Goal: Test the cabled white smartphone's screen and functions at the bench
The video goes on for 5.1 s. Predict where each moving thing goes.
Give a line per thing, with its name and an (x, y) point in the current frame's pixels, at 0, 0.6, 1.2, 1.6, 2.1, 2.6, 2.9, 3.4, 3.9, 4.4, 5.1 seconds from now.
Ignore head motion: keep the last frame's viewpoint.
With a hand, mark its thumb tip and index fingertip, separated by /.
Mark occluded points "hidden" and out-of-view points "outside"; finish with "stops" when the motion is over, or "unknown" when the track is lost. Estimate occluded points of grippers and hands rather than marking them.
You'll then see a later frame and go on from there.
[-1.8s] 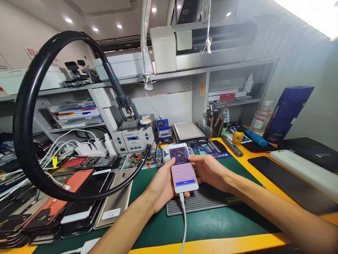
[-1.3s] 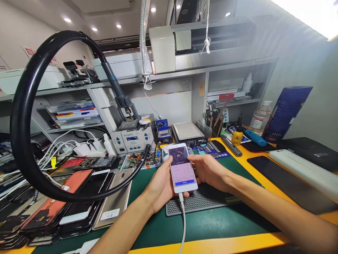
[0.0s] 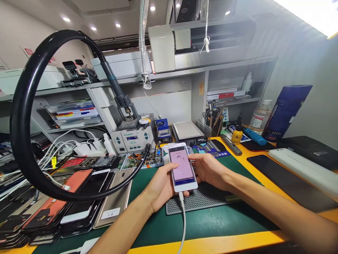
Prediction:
white smartphone: (182, 167) (182, 167) (190, 171) (188, 173) (189, 173) (182, 167) (175, 162) (176, 162) (178, 163) stops
white charging cable: (185, 222) (184, 221) (186, 228) (184, 232) (184, 231) (182, 225) (178, 216) (178, 212) (180, 213) stops
left hand: (179, 163)/(188, 161) (183, 174)/(187, 164) (182, 178)/(194, 169) (187, 186)/(192, 175) (188, 184)/(193, 173) (174, 169)/(187, 166) (167, 161)/(182, 157) (166, 160)/(184, 157) (167, 159)/(185, 157) (170, 160)/(186, 158) (172, 160)/(186, 159)
right hand: (187, 158)/(177, 162) (187, 155)/(177, 160) (182, 132)/(184, 144) (169, 132)/(176, 145) (168, 135)/(178, 144) (174, 128)/(183, 143) (183, 146)/(175, 152) (186, 165)/(173, 158) (186, 163)/(178, 160) (183, 156)/(176, 160) (184, 155)/(175, 160)

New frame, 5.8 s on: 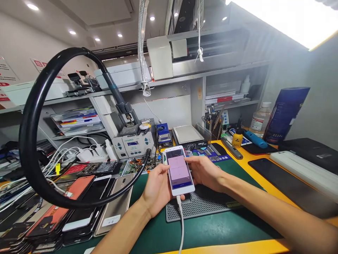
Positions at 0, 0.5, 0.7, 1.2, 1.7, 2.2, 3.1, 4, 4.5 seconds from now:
white smartphone: (179, 171) (180, 172) (180, 172) (180, 170) (179, 167) (179, 167) (188, 152) (182, 160) (177, 166)
white charging cable: (183, 224) (184, 224) (183, 223) (186, 221) (183, 219) (183, 216) (184, 201) (195, 212) (184, 218)
left hand: (172, 165)/(185, 163) (176, 170)/(185, 166) (178, 171)/(185, 167) (172, 164)/(187, 161) unknown
right hand: (184, 160)/(174, 166) (184, 171)/(176, 167) (184, 171)/(177, 169) (180, 163)/(174, 164) (175, 175)/(173, 169) (176, 177)/(171, 171) (193, 149)/(180, 150) (187, 147)/(172, 155) (186, 154)/(176, 156)

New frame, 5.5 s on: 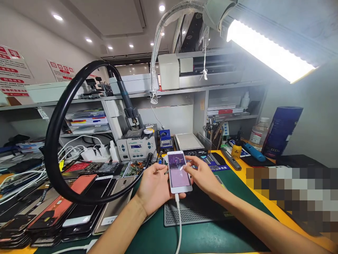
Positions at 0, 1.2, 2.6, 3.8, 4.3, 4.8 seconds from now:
white smartphone: (179, 172) (179, 166) (186, 160) (193, 157) (192, 157) (189, 160)
white charging cable: (180, 224) (177, 218) (173, 217) (179, 207) (180, 208) (184, 213)
left hand: (168, 165)/(183, 164) (169, 159)/(183, 159) (139, 227)/(139, 225) (155, 200)/(153, 208) (159, 195)/(156, 200) (182, 177)/(185, 170)
right hand: (184, 166)/(182, 158) (188, 172)/(178, 161) (199, 149)/(184, 151) (202, 148)/(190, 149) (201, 149)/(190, 150) (197, 151)/(185, 152)

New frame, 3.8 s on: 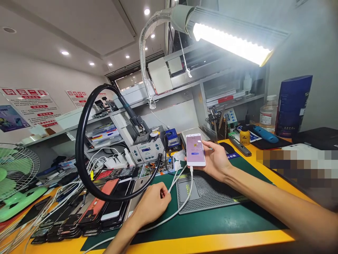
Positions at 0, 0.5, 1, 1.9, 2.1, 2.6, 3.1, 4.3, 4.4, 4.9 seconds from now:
white smartphone: (195, 150) (195, 150) (192, 153) (187, 163) (186, 163) (184, 166) (190, 167) stops
white charging cable: (188, 197) (189, 197) (193, 201) (193, 202) (192, 202) (191, 205) (194, 203) (194, 207) stops
left hand: (168, 193)/(167, 200) (171, 189)/(169, 194) (187, 170)/(191, 163) (180, 167)/(189, 161) (178, 166)/(190, 159) (177, 164)/(191, 158) (180, 162)/(194, 157) stops
right hand: (202, 141)/(192, 144) (201, 142)/(192, 145) (198, 144)/(187, 147) (192, 160)/(182, 157) (190, 159)/(182, 157) (196, 155)/(190, 149) (198, 170)/(188, 163) (196, 171)/(188, 165) (197, 170)/(189, 164) (200, 162)/(192, 158)

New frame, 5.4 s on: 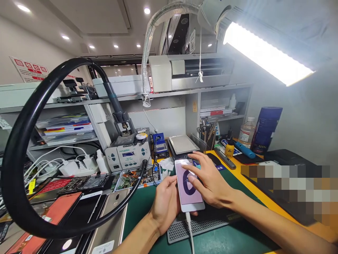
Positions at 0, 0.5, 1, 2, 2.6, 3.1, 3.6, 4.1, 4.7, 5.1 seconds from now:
left hand: (178, 174)/(193, 172) (176, 174)/(188, 169) (175, 173)/(192, 173) (176, 174)/(188, 168) (176, 173)/(189, 168) (175, 172)/(189, 168) (173, 172)/(186, 168) (171, 170)/(186, 168) (172, 171)/(190, 171) (175, 172)/(191, 171)
right hand: (191, 178)/(183, 167) (193, 183)/(183, 177) (199, 176)/(189, 176) (192, 196)/(181, 189) (192, 186)/(181, 179) (193, 197)/(180, 190) (198, 205)/(187, 205) (204, 196)/(196, 201) (203, 185)/(195, 188) (203, 177)/(193, 177)

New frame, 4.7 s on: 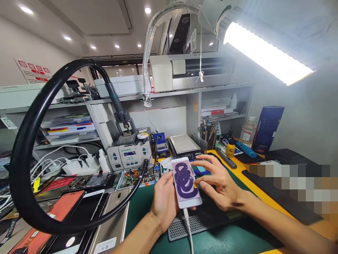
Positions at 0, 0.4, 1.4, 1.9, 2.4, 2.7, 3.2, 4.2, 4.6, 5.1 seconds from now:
white smartphone: (186, 183) (188, 184) (190, 186) (193, 188) (193, 188) (192, 187) (191, 187) (189, 186) stops
white charging cable: (190, 232) (191, 232) (192, 235) (194, 238) (195, 239) stops
left hand: (173, 170)/(191, 170) (176, 171)/(191, 170) (178, 172)/(191, 168) (180, 173)/(193, 168) (180, 174)/(193, 169) (179, 172)/(193, 169) (179, 172)/(193, 169) (175, 171)/(190, 170) stops
right hand: (203, 184)/(195, 187) (203, 177)/(194, 176) (200, 173)/(192, 166) (193, 177)/(185, 168) (189, 179)/(181, 169) (190, 184)/(181, 174) (192, 189)/(182, 182) (193, 207)/(183, 204) (195, 213)/(183, 210) (197, 210)/(184, 209)

